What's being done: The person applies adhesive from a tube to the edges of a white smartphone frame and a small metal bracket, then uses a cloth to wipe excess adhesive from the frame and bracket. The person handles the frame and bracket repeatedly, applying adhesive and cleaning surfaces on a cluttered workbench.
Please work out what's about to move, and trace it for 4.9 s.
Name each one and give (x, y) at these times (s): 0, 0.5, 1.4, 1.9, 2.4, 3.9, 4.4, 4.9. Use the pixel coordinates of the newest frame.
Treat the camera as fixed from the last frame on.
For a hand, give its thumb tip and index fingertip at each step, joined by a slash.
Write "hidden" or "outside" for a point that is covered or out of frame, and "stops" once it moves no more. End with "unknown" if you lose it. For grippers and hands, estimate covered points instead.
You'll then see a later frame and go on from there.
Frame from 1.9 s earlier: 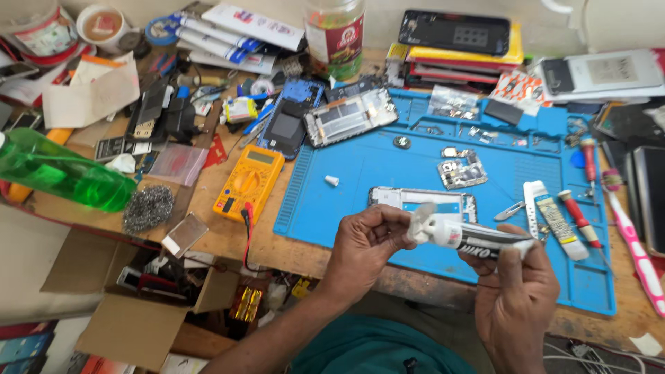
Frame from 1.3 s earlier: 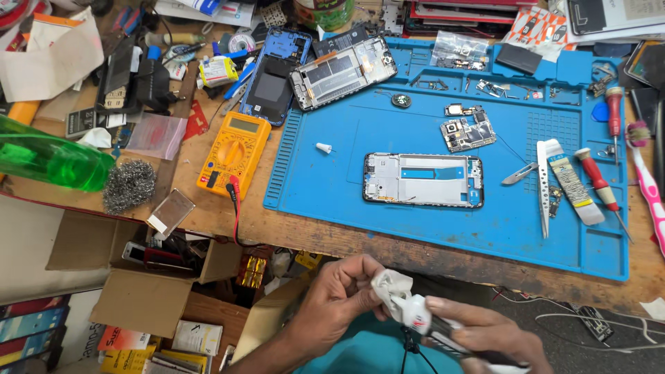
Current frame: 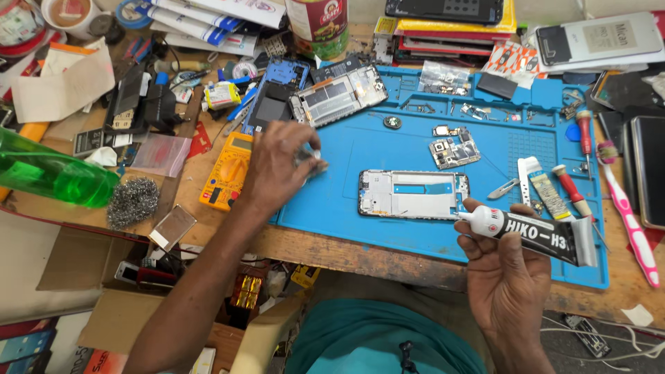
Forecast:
black and white HIKO-H3 glue tube: (531, 233) (484, 226) (469, 213) (466, 214) (469, 219) (250, 138) stops
small white tube cap: (315, 155) (336, 170) (387, 204) (387, 204) (389, 206) (215, 159) stops
crumpled white wiping cloth: (315, 166) (302, 170) (274, 171) stops
white smartphone frame: (414, 195) (414, 195) (414, 195) (414, 195) (414, 195) (414, 195) (427, 204) (415, 196)
left hand: (323, 163)/(314, 148) (296, 156)/(299, 136) (378, 214)/(385, 199) (378, 217)/(384, 202) (379, 218)/(387, 205) (304, 184)/(298, 147) (386, 205)/(389, 187) (389, 195)/(393, 182)
right hand: (515, 234)/(512, 205) (450, 225)/(449, 198) (445, 215)/(432, 194) (444, 217)/(432, 195) (440, 222)/(436, 197) (447, 226)/(435, 210) (444, 218)/(441, 195) (424, 219)/(418, 188)

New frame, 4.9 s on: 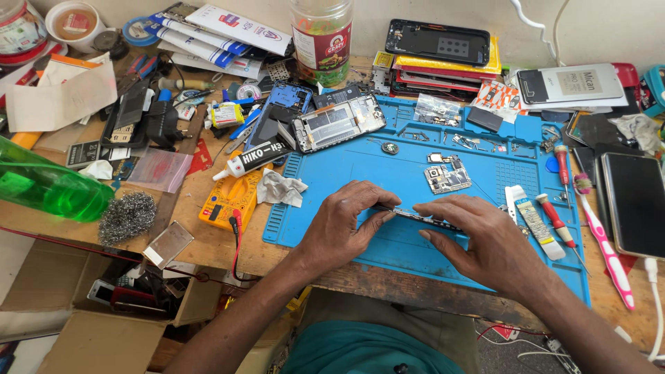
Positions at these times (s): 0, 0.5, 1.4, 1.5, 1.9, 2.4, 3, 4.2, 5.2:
white smartphone frame: (418, 217) (410, 213) (414, 218) (412, 219) (413, 221) (410, 218) (422, 224) (430, 225) (432, 224)
left hand: (391, 216)/(396, 203) (390, 215)/(395, 206) (381, 220)/(397, 212) (381, 219)/(396, 212) (384, 219)/(391, 209) (380, 219)/(394, 211) (387, 218)/(386, 207) (377, 217)/(393, 211) (376, 217)/(392, 211)
right hand: (424, 239)/(418, 210) (425, 242)/(418, 213) (407, 216)/(413, 214) (405, 216)/(412, 212) (403, 218)/(411, 214) (404, 218)/(410, 211) (405, 217)/(402, 209) (406, 218)/(401, 209) (413, 221)/(405, 210)

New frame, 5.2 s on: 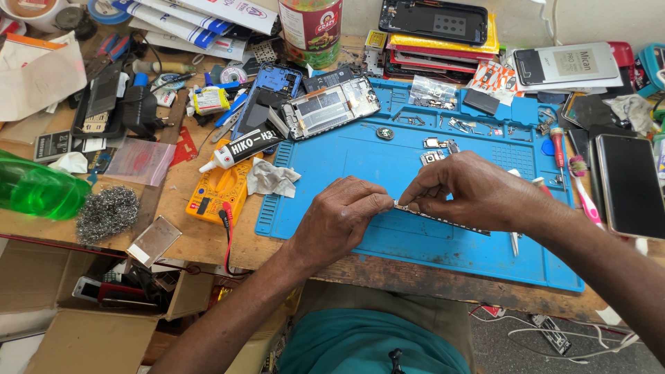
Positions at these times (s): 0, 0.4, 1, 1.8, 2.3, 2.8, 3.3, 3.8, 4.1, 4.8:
crumpled white wiping cloth: (272, 180) (272, 180) (272, 180) (272, 180) (272, 180) (272, 180) (309, 162) (426, 231) (483, 204) (488, 208)
white smartphone frame: (430, 215) (428, 214) (428, 214) (428, 211) (420, 227) (439, 240) (432, 234) (417, 225) (425, 220) (407, 214)
left hand: (372, 209)/(389, 202) (373, 209)/(390, 201) (374, 208)/(389, 202) (389, 212)/(399, 198) (377, 224)/(381, 213) (387, 243)/(391, 232) (378, 242)/(385, 231) (380, 232)/(386, 220) (383, 218)/(384, 206) (389, 209)/(387, 201)
right hand: (411, 212)/(402, 201) (416, 214)/(404, 202) (416, 214)/(404, 201) (609, 175)/(597, 160) (640, 197)/(637, 184) (432, 197)/(422, 184) (330, 170)/(340, 161) (437, 227)/(416, 207) (496, 201)/(474, 181) (421, 212)/(420, 200)

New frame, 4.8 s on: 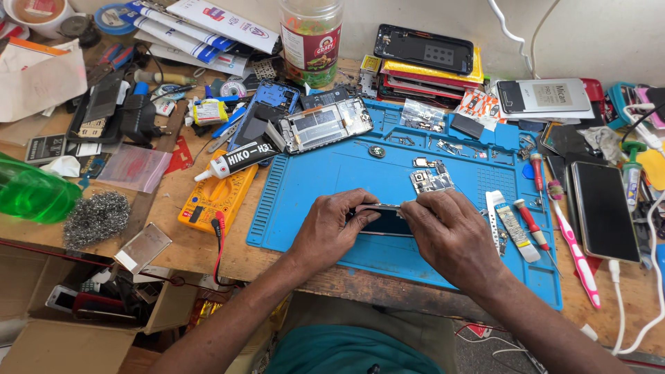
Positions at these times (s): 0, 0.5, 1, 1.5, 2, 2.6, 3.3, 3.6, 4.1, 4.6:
crumpled white wiping cloth: (466, 215) (469, 218) (414, 226) (413, 226) (402, 221) (401, 223) (403, 224) (404, 226) (430, 212) (412, 229)
white smartphone frame: (395, 220) (406, 222) (398, 225) (399, 227) (401, 228) (409, 230) (407, 230) (408, 231) (408, 229) (400, 229)
left hand: (379, 216)/(377, 208) (378, 218)/(378, 209) (375, 225)/(378, 218) stops
right hand: (408, 219)/(407, 207) (469, 214)/(469, 197) (411, 225)/(404, 215) (405, 226)/(401, 220) (397, 220)/(392, 212) (391, 224)/(386, 216) (392, 226)/(388, 219) (396, 224)/(392, 222) (418, 215)/(411, 199) (409, 231)/(398, 221)

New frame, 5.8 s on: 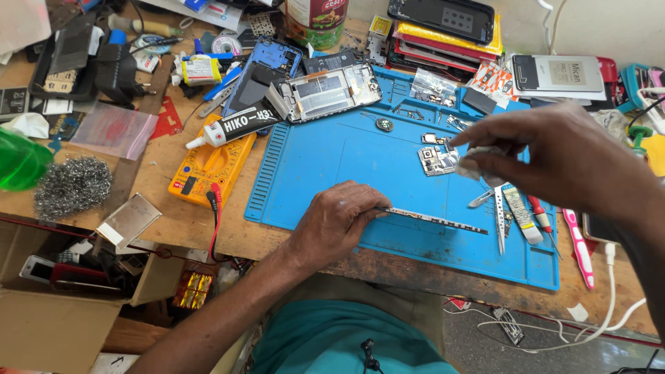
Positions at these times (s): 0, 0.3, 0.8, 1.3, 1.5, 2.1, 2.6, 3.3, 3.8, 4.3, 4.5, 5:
crumpled white wiping cloth: (478, 163) (434, 215) (435, 212) (419, 204) (416, 197) (407, 205) (426, 223) (421, 235) (416, 248) (436, 239) (444, 236) (448, 249)
white smartphone frame: (425, 218) (420, 217) (416, 217) (412, 217) (415, 218) (407, 218) (413, 213) (390, 204) (389, 206) (392, 206) (393, 204) (387, 207)
left hand: (383, 215)/(385, 208) (384, 215)/(385, 208) (382, 216)/(386, 208) (382, 216)/(386, 207) (383, 216)/(386, 208) (381, 217)/(385, 206) (374, 222)/(385, 214) (358, 268)/(377, 231) (354, 263)/(375, 234) (359, 264)/(373, 233) (357, 256)/(362, 210) (337, 236)/(356, 218)
right hand: (461, 172)/(447, 159) (441, 220)/(427, 208) (425, 223)/(417, 210) (412, 217)/(401, 204) (408, 213)/(397, 202) (406, 218)/(396, 207) (437, 225)/(420, 209) (429, 243)/(414, 225) (424, 253)/(408, 236) (405, 263)/(385, 236) (448, 241)/(441, 217) (460, 248)/(454, 232)

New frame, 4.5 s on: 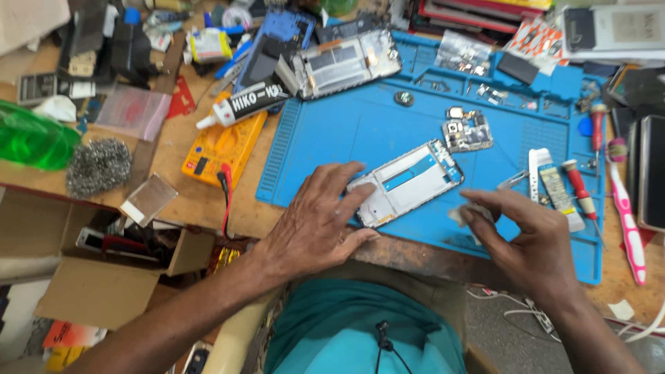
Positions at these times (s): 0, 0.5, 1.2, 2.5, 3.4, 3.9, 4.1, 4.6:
crumpled white wiping cloth: (465, 216) (470, 230) (410, 210) (368, 210) (479, 234) (484, 203) (453, 191) (437, 186)
left hand: (369, 237)/(373, 190) (349, 216)/(368, 197) (352, 215)/(358, 197) (345, 212)/(357, 174) (350, 219)/(366, 188) (364, 201)/(365, 183) (369, 197)/(370, 181) (384, 195)/(386, 186)
right hand: (470, 221)/(462, 196) (483, 229)/(478, 212) (425, 218)/(414, 202) (381, 215)/(367, 198) (496, 229)/(488, 219) (479, 232)/(491, 197) (464, 210)/(463, 185) (442, 184)/(434, 165)

